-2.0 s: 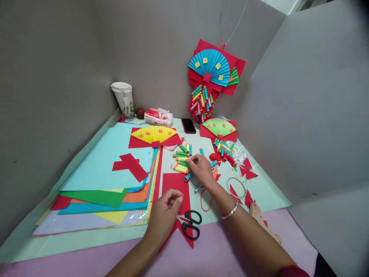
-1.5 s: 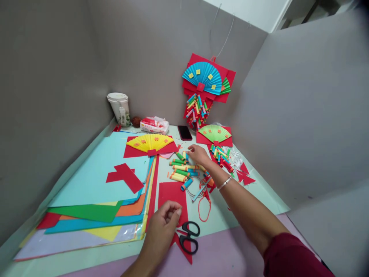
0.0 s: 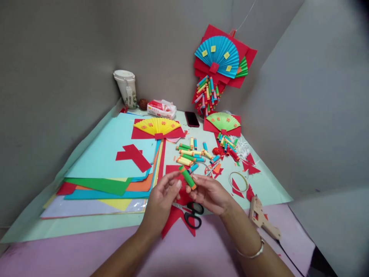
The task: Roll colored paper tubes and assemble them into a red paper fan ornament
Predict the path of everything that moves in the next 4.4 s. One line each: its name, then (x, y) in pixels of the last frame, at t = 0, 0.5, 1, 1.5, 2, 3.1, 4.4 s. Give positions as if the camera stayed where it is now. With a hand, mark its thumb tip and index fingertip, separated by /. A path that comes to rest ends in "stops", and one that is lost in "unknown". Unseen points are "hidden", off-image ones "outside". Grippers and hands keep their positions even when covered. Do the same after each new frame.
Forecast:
green paper tube with orange bands: (188, 178) (184, 183) (187, 186) (192, 193) (201, 190) (217, 197) (244, 216)
beige hot glue gun: (261, 216) (261, 216) (261, 216) (261, 216) (261, 216) (279, 208) (264, 213)
left hand: (181, 181)/(180, 175) (183, 180)/(180, 185) (193, 189)/(188, 184) (198, 196)/(194, 192) (205, 190)/(199, 187) (221, 198)/(213, 195) (245, 223)/(247, 200)
right hand: (193, 178)/(188, 182) (192, 188)/(189, 182) (196, 186)/(193, 186) (200, 194)/(198, 192) (256, 207)/(254, 199) (279, 223)/(275, 205) (271, 229)/(262, 208)

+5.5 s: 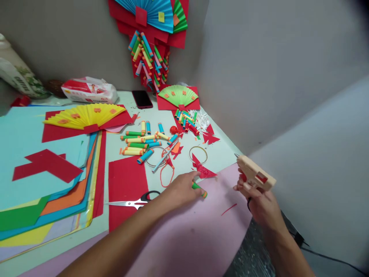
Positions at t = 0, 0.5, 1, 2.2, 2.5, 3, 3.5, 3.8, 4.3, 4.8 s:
green paper tube with orange bands: (199, 189) (182, 182) (183, 181) (184, 184) stops
beige hot glue gun: (255, 174) (226, 193) (219, 193) (219, 192) (220, 192) stops
left hand: (203, 192)/(201, 177) (190, 183)/(186, 182) (190, 183)/(186, 180) (189, 185)/(188, 183) stops
right hand: (243, 182)/(241, 170) (220, 204)/(211, 192) (215, 203)/(207, 187) (215, 202)/(206, 186) (215, 203)/(207, 186) (215, 206)/(210, 204) (216, 206)/(213, 205) (216, 206)/(212, 203) (216, 206)/(214, 207) (216, 206)/(215, 208)

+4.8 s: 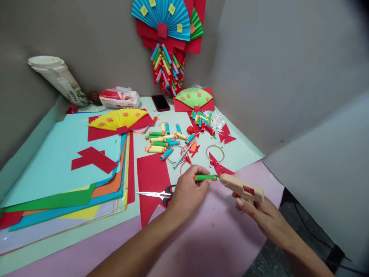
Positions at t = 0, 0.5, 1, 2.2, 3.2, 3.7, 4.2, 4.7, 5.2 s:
green paper tube with orange bands: (205, 178) (204, 176) (205, 178) (205, 177) (189, 169) (168, 180) (164, 185) (154, 178) (149, 177)
beige hot glue gun: (242, 189) (242, 189) (244, 188) (245, 190) (240, 181) (233, 188) stops
left hand: (210, 180)/(208, 176) (209, 179)/(208, 176) (210, 180)/(209, 178) (211, 179)/(209, 176) (196, 172)/(192, 169) (175, 180)/(171, 177) (170, 186)/(166, 180) (162, 178)/(156, 174) (156, 176)/(153, 173)
right hand: (237, 199)/(236, 202) (237, 200)/(232, 195) (238, 198)/(231, 187) (238, 200)/(229, 186) (243, 190)/(236, 180) (244, 191)/(239, 178) (188, 178)/(186, 181) (189, 173)/(187, 171) (177, 163)/(177, 167)

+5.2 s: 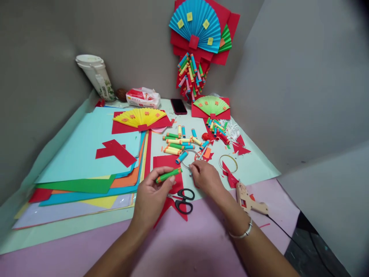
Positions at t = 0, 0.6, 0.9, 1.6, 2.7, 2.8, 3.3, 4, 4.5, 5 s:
green paper tube with orange bands: (169, 175) (171, 177) (175, 179) (177, 180) (177, 181) (176, 180) (180, 182) stops
thin light blue patterned stick: (202, 155) (212, 151) (230, 164) (224, 170) (228, 167) (228, 163) (199, 159) stops
left hand: (177, 176)/(172, 171) (177, 176)/(174, 173) (183, 179)/(178, 175) (183, 181)/(178, 177) (185, 182)/(179, 177) (183, 182)/(178, 178) (181, 184)/(182, 181) (183, 186)/(184, 182) (186, 184)/(183, 179) (187, 184)/(183, 179)
right hand: (192, 166)/(191, 170) (206, 164)/(209, 155) (209, 166)/(209, 166) (203, 172)/(202, 171) (213, 168)/(210, 171) (215, 166)/(211, 173) (195, 181)/(193, 182) stops

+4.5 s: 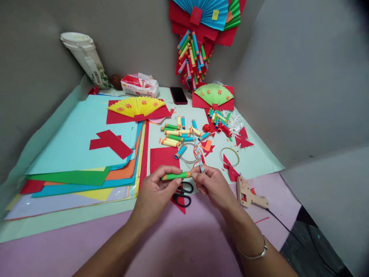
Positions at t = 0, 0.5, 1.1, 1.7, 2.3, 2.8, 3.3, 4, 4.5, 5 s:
green paper tube with orange bands: (177, 176) (177, 176) (173, 179) (173, 179) (173, 179) (173, 179) (177, 185) (183, 200) (189, 243) (191, 253)
thin light blue patterned stick: (198, 153) (199, 153) (195, 156) (195, 156) (194, 157) (195, 157) (194, 160) (189, 162) (199, 150) (204, 152)
left hand: (184, 178)/(180, 173) (185, 178)/(181, 173) (182, 177)/(178, 176) (182, 178)/(177, 177) (182, 180)/(177, 177) (182, 180)/(178, 177) (182, 178)/(179, 180) (185, 183)/(180, 185) (180, 177)/(176, 174) (185, 256)/(194, 260)
right hand: (192, 174)/(192, 179) (192, 174)/(192, 178) (189, 178)/(186, 179) (189, 179)/(185, 179) (188, 178)/(185, 179) (189, 178)/(185, 179) (188, 179)/(186, 181) (186, 180)/(185, 184) (197, 166)/(190, 170) (200, 170)/(196, 170)

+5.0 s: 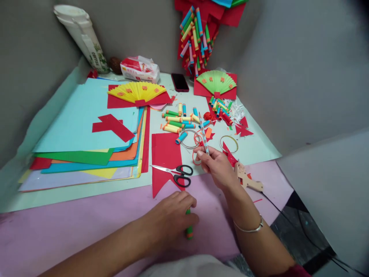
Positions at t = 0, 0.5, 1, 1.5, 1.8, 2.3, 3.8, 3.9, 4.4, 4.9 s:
green paper tube with orange bands: (189, 223) (180, 170) (171, 161) (176, 168) stops
thin light blue patterned stick: (204, 135) (222, 148) (210, 134) (195, 143) (194, 144) (192, 144) (189, 145) (188, 146) stops
left hand: (183, 226)/(191, 230) (182, 171)/(185, 171) (171, 156)/(181, 160) (176, 162)/(183, 171) (176, 163)/(184, 173) (177, 164)/(182, 176) (182, 171)/(180, 176) (181, 171)/(182, 175) (182, 173)/(185, 174) (184, 171)/(185, 172)
right hand: (199, 151)/(195, 152) (222, 142)/(209, 147) (198, 151)/(194, 151) (185, 160)/(186, 158) (184, 161)/(185, 161) (183, 163)/(184, 161) (188, 162)/(188, 167) (188, 163)/(187, 167) (187, 167)/(187, 169) (189, 161)/(190, 169)

